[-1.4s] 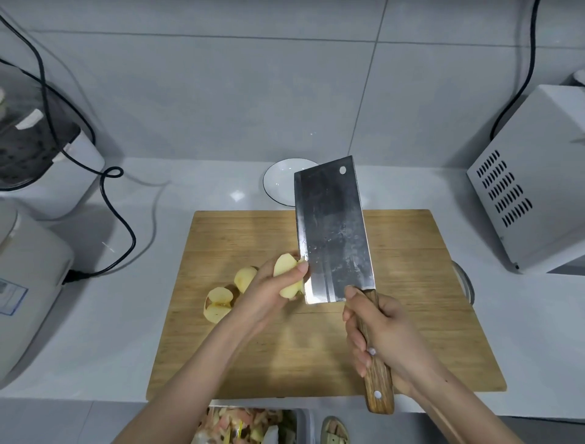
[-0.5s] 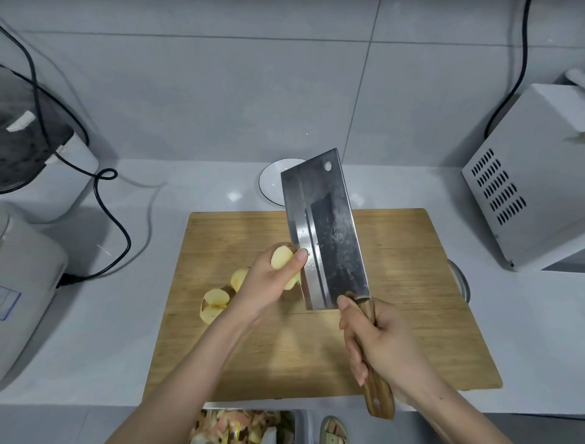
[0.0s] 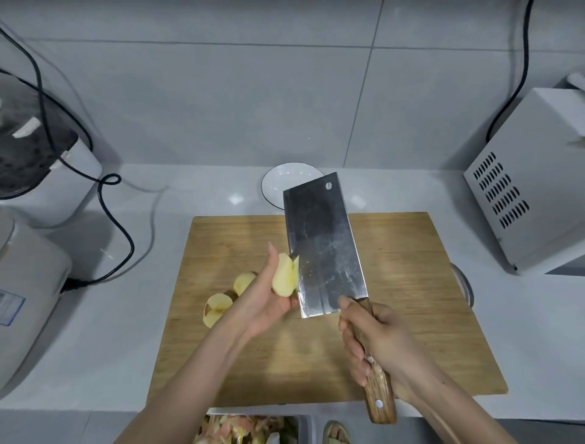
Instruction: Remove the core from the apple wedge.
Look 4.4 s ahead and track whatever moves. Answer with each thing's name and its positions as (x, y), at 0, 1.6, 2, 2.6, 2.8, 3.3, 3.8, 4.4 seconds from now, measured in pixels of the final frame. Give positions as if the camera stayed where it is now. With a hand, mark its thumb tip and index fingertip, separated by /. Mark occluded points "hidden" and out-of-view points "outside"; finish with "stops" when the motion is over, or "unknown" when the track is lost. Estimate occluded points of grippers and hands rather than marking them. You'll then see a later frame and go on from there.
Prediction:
cleaver with wooden handle: (329, 265) (280, 278) (286, 276) (281, 272) (275, 273) (269, 270) (268, 270) (318, 233)
peeled apple wedge: (285, 275) hidden (278, 267) (277, 265) (281, 267) (279, 263) (265, 269) (273, 287)
right hand: (335, 300)/(342, 333) (307, 333)/(329, 345) (306, 335)/(333, 343) (299, 336)/(327, 341) (299, 344)/(324, 348) (298, 348)/(318, 343) (286, 343)/(307, 343) (289, 282)/(314, 312)

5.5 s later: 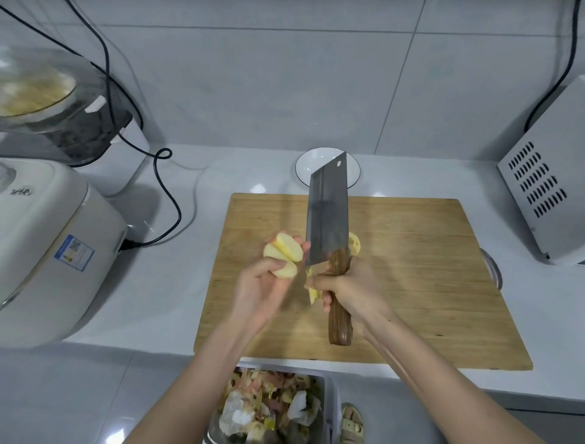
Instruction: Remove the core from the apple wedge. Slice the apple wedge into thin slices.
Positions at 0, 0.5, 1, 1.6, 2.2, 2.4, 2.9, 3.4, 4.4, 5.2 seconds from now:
cleaver with wooden handle: (329, 229) (287, 297) (399, 251) (455, 255) (446, 244) (443, 248) (432, 258) (429, 260) (420, 259) (423, 260)
peeled apple wedge: (283, 255) (239, 270) (327, 262) (406, 269) (403, 268) (406, 271) (414, 276) stops
left hand: (289, 268)/(292, 235) (243, 274)/(245, 252) (340, 264)/(337, 247) (411, 277)/(406, 249) (402, 280)/(404, 250) (417, 283)/(406, 258) (419, 277)/(415, 274) (418, 278)/(414, 275) (419, 277)/(412, 272) (421, 276)/(409, 270)
right hand: (306, 285)/(318, 274) (295, 361)/(306, 349) (402, 279)/(400, 297) (465, 277)/(466, 283) (455, 266)/(464, 280) (458, 271)/(453, 268) (460, 282)/(450, 282) (462, 288)/(452, 287) (453, 289)/(444, 290) (461, 293)/(450, 293)

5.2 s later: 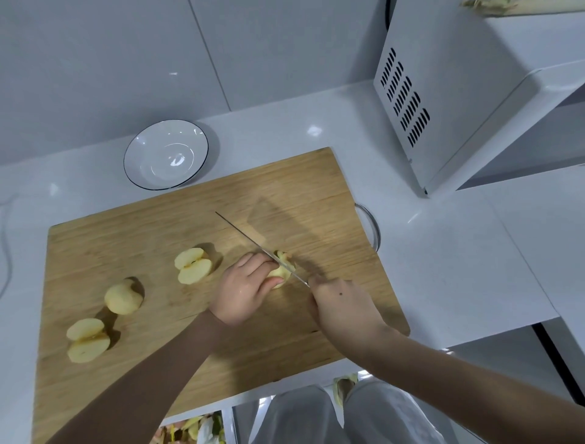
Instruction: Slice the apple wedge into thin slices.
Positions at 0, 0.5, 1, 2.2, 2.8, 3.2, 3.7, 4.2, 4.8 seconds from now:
left hand: (282, 273)/(275, 265) (282, 273)/(275, 265) (281, 274)/(275, 267) (278, 274)/(274, 268) (274, 275)/(273, 269) stops
right hand: (319, 288)/(312, 288) (313, 285)/(308, 286) (319, 292)/(315, 297) (307, 289)/(303, 290) (310, 292)/(306, 299) (311, 295)/(312, 302) (306, 291)/(304, 295) (308, 297)/(311, 304) (304, 285)/(305, 290)

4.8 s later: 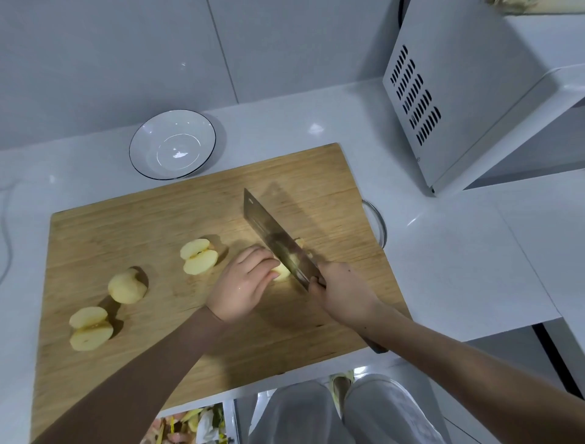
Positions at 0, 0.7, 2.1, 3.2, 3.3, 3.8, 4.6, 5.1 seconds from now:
cleaver with wooden handle: (285, 249) (279, 256) (280, 251) (271, 250) (270, 250) (272, 245) (269, 246) (275, 252)
right hand: (311, 279)/(313, 284) (315, 288)/(312, 296) (311, 281)/(312, 290) (301, 279)/(306, 288) (300, 279)/(306, 288) (298, 277)/(303, 285) (295, 277)/(302, 288) (304, 282)/(314, 298)

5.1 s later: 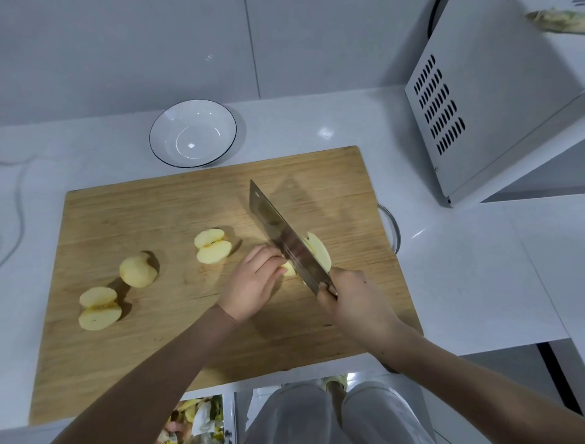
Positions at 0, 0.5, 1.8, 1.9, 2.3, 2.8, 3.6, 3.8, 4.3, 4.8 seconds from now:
cleaver with wooden handle: (292, 247) (285, 244) (281, 245) (280, 244) (284, 245) (280, 246) (284, 246) (282, 248) (274, 241) (280, 244)
right hand: (319, 279)/(329, 296) (313, 277)/(323, 290) (309, 277)/(316, 287) (306, 275)/(313, 286) (313, 278)/(320, 290) (310, 279)/(316, 289) (309, 279)/(314, 290) (310, 280)/(318, 292) (299, 276)/(306, 288) (306, 277)/(314, 292)

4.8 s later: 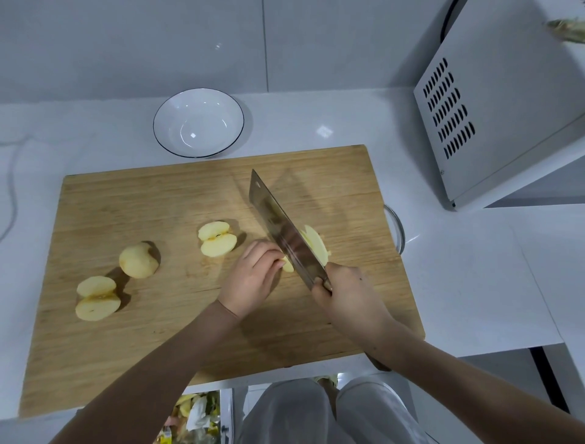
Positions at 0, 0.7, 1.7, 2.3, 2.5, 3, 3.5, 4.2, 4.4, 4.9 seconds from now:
cleaver with wooden handle: (290, 240) (286, 236) (282, 239) (289, 238) (302, 235) (328, 230) (326, 239) (326, 244) (325, 245) (369, 239)
peeled apple wedge: (296, 258) (299, 252) (297, 253) (294, 263) (303, 260) (348, 265) (339, 271) (326, 280) stops
left hand: (281, 257)/(281, 254) (281, 257)/(281, 255) (277, 256)/(279, 255) (282, 261)/(279, 255) (274, 258)/(271, 251) (322, 231)/(323, 217) (345, 234)/(339, 221) (350, 230)/(341, 222) (339, 223)/(328, 226) (307, 223)/(300, 222)
right hand: (315, 274)/(323, 290) (308, 272)/(318, 285) (306, 274)/(316, 289) (315, 272)/(325, 289) (331, 270)/(339, 282) (373, 291)/(361, 262) (371, 303)/(362, 279) (374, 300)/(367, 284) (374, 297)/(370, 280) (398, 292)/(404, 271)

